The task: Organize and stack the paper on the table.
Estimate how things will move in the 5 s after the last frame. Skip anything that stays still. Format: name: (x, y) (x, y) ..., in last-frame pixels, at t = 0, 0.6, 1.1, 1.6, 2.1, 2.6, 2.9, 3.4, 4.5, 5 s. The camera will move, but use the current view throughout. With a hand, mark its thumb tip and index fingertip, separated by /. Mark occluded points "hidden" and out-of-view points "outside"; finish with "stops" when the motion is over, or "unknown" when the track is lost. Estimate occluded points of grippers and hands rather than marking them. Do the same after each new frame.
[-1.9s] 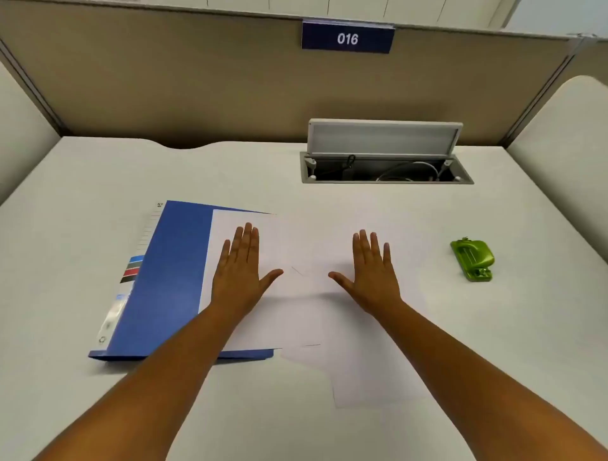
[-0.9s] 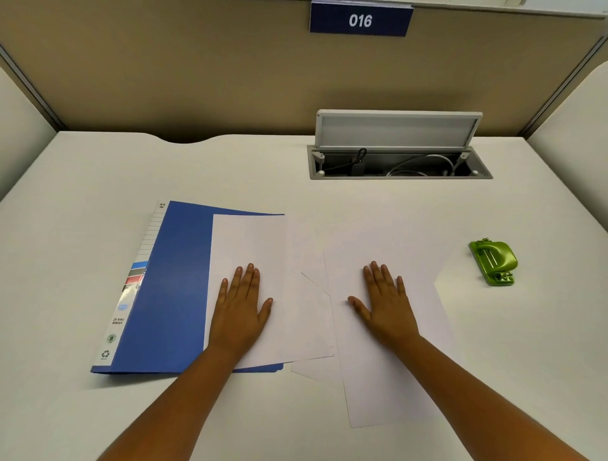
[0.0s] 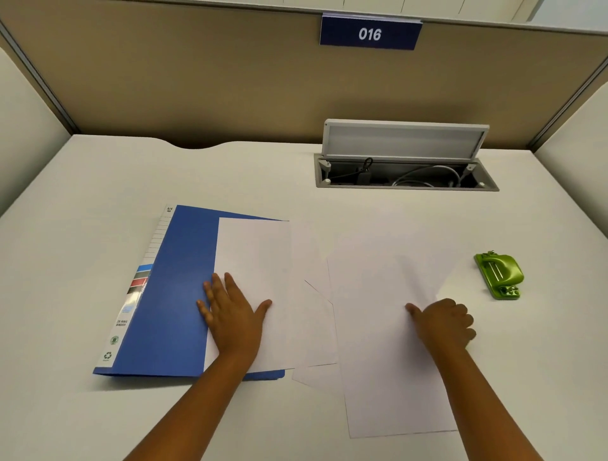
stack of white paper sheets: (392, 328) (396, 319) (395, 298) (368, 305) (368, 303) (368, 302) (367, 299) (372, 280) (379, 219) (376, 221)
left hand: (270, 301)/(225, 273) (271, 295)/(236, 276) (308, 284)/(293, 260) (334, 290)/(305, 272) (331, 288)/(302, 276) (332, 288)/(304, 275) (332, 288)/(304, 275) (318, 262)/(301, 273) (323, 224)/(316, 204) (314, 252)/(311, 239)
right hand: (412, 304)/(448, 313) (416, 280)/(429, 270) (431, 264)/(450, 268) (394, 284)/(418, 281) (399, 271)/(434, 280) (392, 269)/(431, 273) (401, 268)/(432, 252) (405, 258)/(411, 259) (403, 237)/(411, 221) (394, 260)/(410, 238)

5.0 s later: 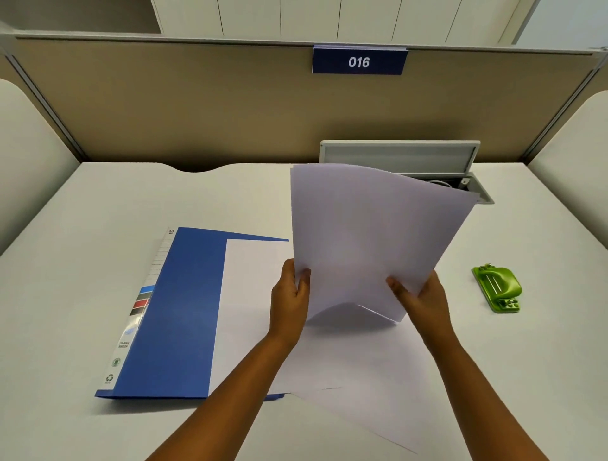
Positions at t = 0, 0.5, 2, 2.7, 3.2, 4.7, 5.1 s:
stack of white paper sheets: (366, 240) (340, 291) (304, 309) (287, 304) (283, 307) (341, 238) (358, 264)
left hand: (310, 270)/(308, 258) (273, 294)/(267, 291) (253, 312)/(218, 314) (261, 320)/(220, 313) (264, 323)/(226, 302) (258, 256)/(255, 235) (288, 273)/(274, 253)
right hand: (389, 276)/(404, 254) (386, 299)/(387, 288) (349, 312)/(354, 301) (316, 290)/(322, 304) (313, 296)/(343, 283) (374, 264)/(387, 258) (356, 283)/(378, 252)

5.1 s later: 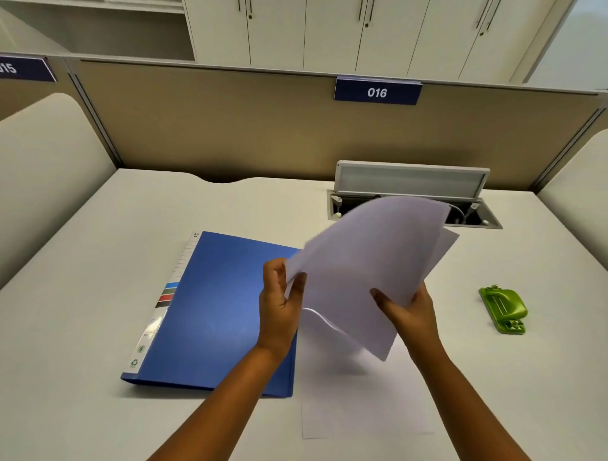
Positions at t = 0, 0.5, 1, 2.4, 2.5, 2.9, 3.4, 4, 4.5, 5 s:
stack of white paper sheets: (371, 271) (366, 269) (379, 269) (357, 351) (357, 351) (362, 352) (369, 321) (389, 263) (371, 278) (374, 275)
left hand: (309, 272)/(297, 255) (319, 277)/(307, 257) (333, 259)/(320, 243) (325, 357)/(299, 334) (324, 357)/(300, 334) (324, 358)/(300, 333) (319, 310)/(300, 294) (318, 279)/(318, 278) (328, 283)/(311, 269) (319, 281)/(317, 273)
right hand: (368, 290)/(388, 263) (377, 298)/(388, 274) (406, 279)/(420, 258) (383, 352)/(411, 346) (382, 352)/(411, 347) (389, 333)/(397, 341) (413, 317)/(408, 305) (432, 291)/(433, 278) (406, 304)/(414, 281) (420, 290)/(429, 262)

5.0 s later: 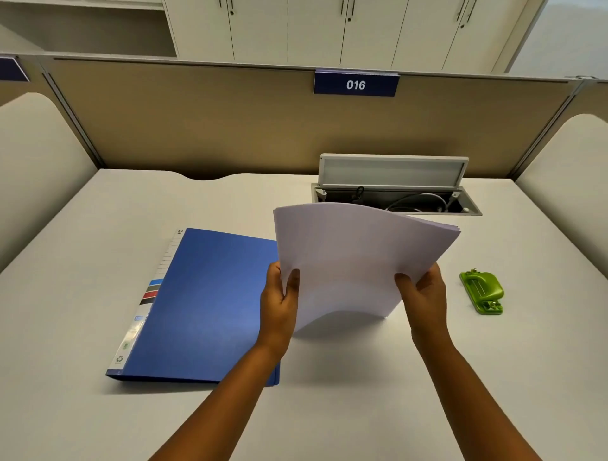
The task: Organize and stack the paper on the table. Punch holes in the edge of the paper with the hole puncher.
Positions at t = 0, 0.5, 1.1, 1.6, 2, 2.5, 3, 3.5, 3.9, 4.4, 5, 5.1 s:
stack of white paper sheets: (351, 261) (361, 257) (365, 264) (367, 265) (370, 265) (361, 260) (325, 233) (319, 278) (322, 294) stops
left hand: (297, 269)/(297, 262) (289, 234)/(301, 228) (295, 221)/(309, 221) (293, 204)/(305, 214) (315, 231)/(311, 224) (292, 261)/(299, 268) (260, 254)/(268, 253) (280, 306)/(287, 310) (299, 332)/(300, 333) (307, 341)/(308, 341) stops
right hand: (396, 273)/(404, 247) (434, 236)/(429, 223) (459, 227)/(440, 227) (457, 219)/(443, 240) (463, 218)/(447, 237) (432, 256)/(428, 249) (442, 296)/(408, 290) (355, 317)/(351, 316) (365, 329)/(363, 332) (420, 296)/(424, 315) (489, 278)/(509, 287) (491, 280)/(500, 291)

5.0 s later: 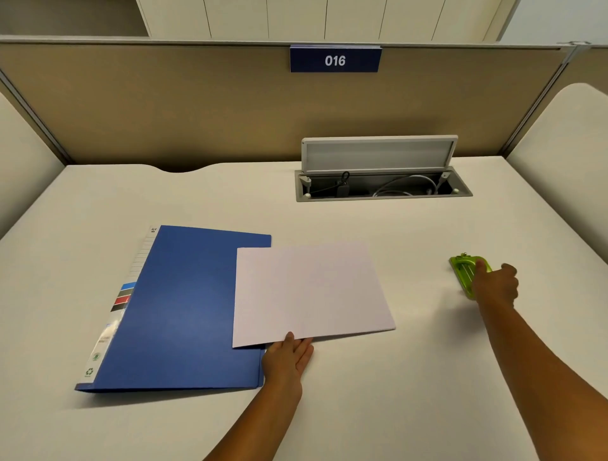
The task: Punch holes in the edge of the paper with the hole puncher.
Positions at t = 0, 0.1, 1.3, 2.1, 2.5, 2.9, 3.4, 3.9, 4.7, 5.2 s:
green hole puncher: (471, 275) (471, 275) (319, 372) (331, 347) (334, 341) (337, 337) (335, 339) (336, 339) (338, 339) (343, 342)
left hand: (293, 338)/(295, 337) (295, 338)/(297, 336) (297, 338)/(298, 337) (299, 339)/(307, 339) stops
right hand: (479, 262)/(500, 270) (481, 264)/(490, 275) (331, 357)/(324, 356) (340, 332)/(339, 323) (342, 327)/(341, 321) (342, 325)/(342, 320) (341, 328)/(338, 325) (339, 331)/(339, 330) (339, 335)/(342, 329) (347, 330)/(344, 326)

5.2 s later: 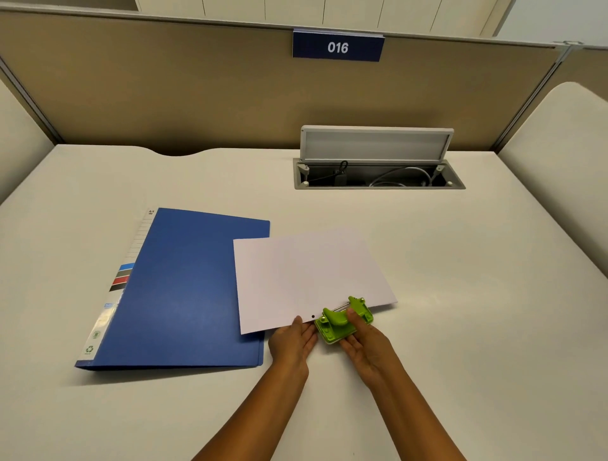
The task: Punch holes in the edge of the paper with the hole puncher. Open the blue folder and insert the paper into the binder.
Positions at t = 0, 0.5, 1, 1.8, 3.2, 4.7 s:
stack of white paper sheets: (310, 277) (306, 277) (313, 276) (317, 276) (338, 284) (351, 267)
green hole puncher: (343, 321) (415, 313) (436, 259) (431, 258) stops
blue ring binder folder: (183, 288) (183, 288) (183, 288) (183, 288) (183, 288) (224, 293)
left hand: (302, 319)/(308, 320) (297, 319)/(298, 319) (299, 320)/(301, 319) (299, 318)/(303, 320) (279, 310)/(277, 300) (161, 325)/(168, 307)
right hand: (345, 312)/(342, 308) (415, 296)/(420, 306) (443, 244)/(443, 254) (443, 241)/(437, 256) (388, 321)/(383, 303) (363, 316)/(368, 299)

